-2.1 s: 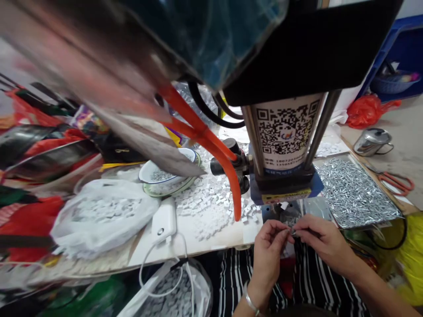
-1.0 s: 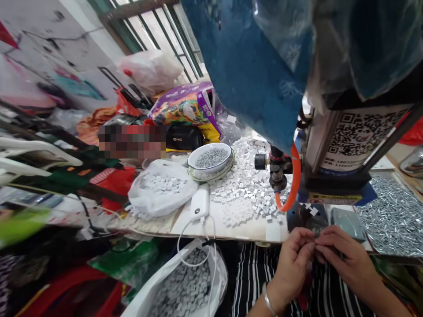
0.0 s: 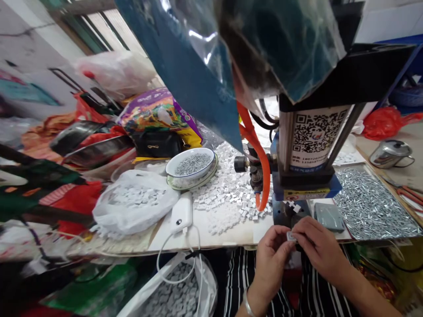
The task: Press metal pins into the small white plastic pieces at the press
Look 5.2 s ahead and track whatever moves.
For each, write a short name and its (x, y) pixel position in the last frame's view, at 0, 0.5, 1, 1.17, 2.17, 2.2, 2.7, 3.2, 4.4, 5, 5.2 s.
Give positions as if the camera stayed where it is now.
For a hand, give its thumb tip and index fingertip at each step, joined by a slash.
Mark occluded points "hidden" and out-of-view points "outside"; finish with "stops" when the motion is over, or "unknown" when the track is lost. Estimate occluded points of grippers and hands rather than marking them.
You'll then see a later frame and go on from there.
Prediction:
small white plastic piece: (291, 236) (290, 235) (290, 240) (290, 237) (300, 214) (302, 210) (291, 203) (289, 203) hidden hidden hidden
left hand: (296, 243)/(291, 235) (297, 239)/(290, 235) (296, 241)/(291, 238) (297, 239)/(292, 237) (288, 217)/(284, 213) (287, 214)/(282, 210) (292, 205)/(288, 197) (293, 207)/(290, 199) (297, 205)/(292, 202) (298, 197)/(299, 202) (284, 203)/(284, 203)
right hand: (298, 233)/(293, 240) (300, 242)/(286, 232) (298, 247)/(285, 235) (300, 245)/(286, 234) (307, 220)/(299, 214) (307, 215)/(300, 210) (296, 201)/(293, 202) (296, 206)/(287, 202) (327, 232)/(322, 223) (353, 216)/(352, 212) (356, 215)/(355, 213)

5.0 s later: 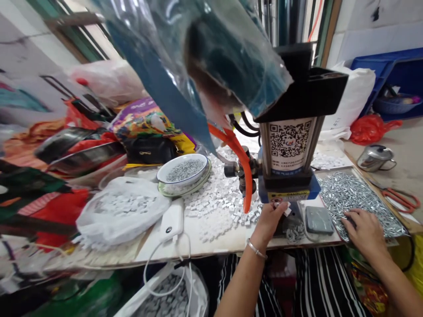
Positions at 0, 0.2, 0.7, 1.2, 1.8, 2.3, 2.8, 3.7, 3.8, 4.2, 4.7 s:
small metal pin: hidden hidden (348, 215) (296, 236) (296, 239) (300, 238) (300, 239) (295, 246) (296, 248) (297, 248) (292, 240)
left hand: (289, 201)/(290, 206) (275, 208)/(275, 208) (291, 239)/(295, 241) (291, 237)/(295, 239) (291, 241)/(296, 247) (296, 239)/(298, 247) (302, 242)/(298, 246) (299, 249)/(298, 251) (297, 247)/(297, 252) (257, 214)/(258, 213) (265, 224)/(264, 219)
right hand: (343, 219)/(343, 215) (346, 218)/(346, 216) (349, 217)/(348, 217) (301, 238)/(295, 239) (299, 239)/(296, 244) (302, 236)/(299, 237) (301, 235)/(299, 240) (299, 249)/(293, 247) (299, 249)/(295, 250) (301, 247)/(299, 249) (297, 239)/(293, 243)

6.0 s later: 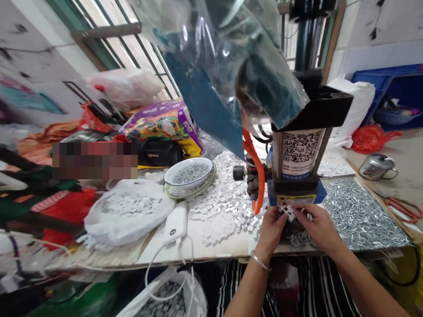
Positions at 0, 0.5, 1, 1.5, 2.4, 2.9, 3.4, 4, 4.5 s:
small white plastic piece: (282, 210) (281, 210) (284, 209) (287, 213) (289, 228) (287, 221) (288, 219) hidden hidden
left hand: (290, 213)/(286, 206) (289, 214)/(285, 208) (290, 213)/(288, 210) (290, 213)/(288, 211) (285, 226)/(284, 224) (283, 220)/(279, 221) (285, 212)/(281, 212) (281, 212)/(281, 211) (279, 218)/(288, 214)
right hand: (296, 211)/(291, 208) (291, 213)/(284, 210) (292, 215)/(283, 209) (328, 238)/(322, 229) (354, 232)/(349, 223) (347, 224)/(346, 218) stops

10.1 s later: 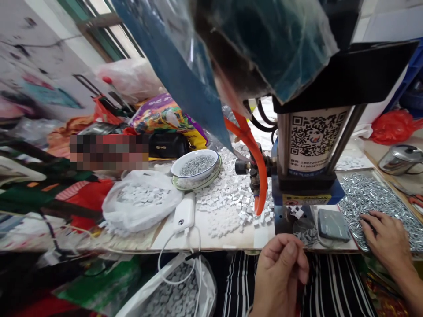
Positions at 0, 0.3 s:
left hand: (298, 242)/(301, 249) (289, 236)/(292, 235)

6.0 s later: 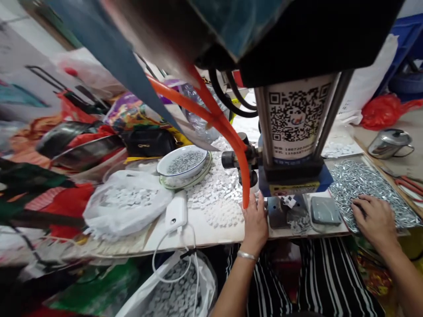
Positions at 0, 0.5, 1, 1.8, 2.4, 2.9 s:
small white plastic piece: hidden (286, 226) (283, 228) (297, 228) (300, 231) hidden
small metal pin: hidden hidden (361, 201) (310, 231) (302, 232) (301, 242)
left hand: (261, 210)/(262, 194) (287, 228)/(289, 224) (289, 226)/(293, 227) (295, 232)/(300, 235) (298, 236)/(303, 242) (268, 221)/(274, 221)
right hand: (353, 206)/(353, 202) (353, 205)/(352, 204) (363, 203)/(361, 203) (316, 231)/(312, 235) (306, 232)/(302, 239) (307, 245)/(301, 245)

